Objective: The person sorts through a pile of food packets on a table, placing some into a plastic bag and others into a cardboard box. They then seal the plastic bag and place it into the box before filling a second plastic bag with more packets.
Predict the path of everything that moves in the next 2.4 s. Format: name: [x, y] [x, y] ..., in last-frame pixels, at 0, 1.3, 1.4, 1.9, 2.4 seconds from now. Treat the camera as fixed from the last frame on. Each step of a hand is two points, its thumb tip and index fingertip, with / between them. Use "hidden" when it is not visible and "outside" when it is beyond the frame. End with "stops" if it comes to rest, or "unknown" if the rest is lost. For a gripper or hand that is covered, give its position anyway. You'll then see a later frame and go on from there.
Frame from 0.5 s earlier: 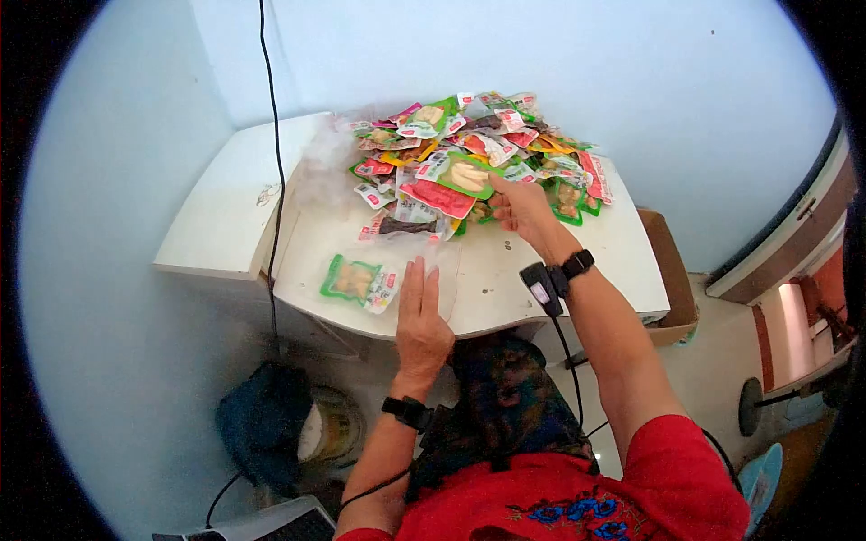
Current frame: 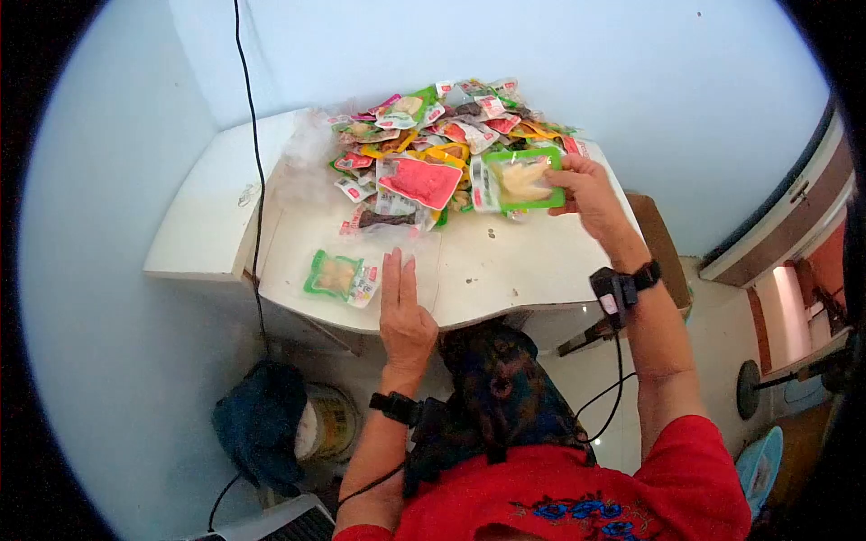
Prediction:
green-edged packet of pale strips: [518, 180] [534, 266] [539, 267] [480, 286] [431, 283]
left hand: [407, 308]/[408, 257] [413, 303]/[426, 253] [417, 299]/[430, 251] [416, 290]/[412, 248] [418, 298]/[411, 258]
right hand: [547, 170]/[543, 169] [549, 270]/[556, 258] [557, 265]/[561, 255] [507, 272]/[505, 260] [461, 278]/[444, 266]

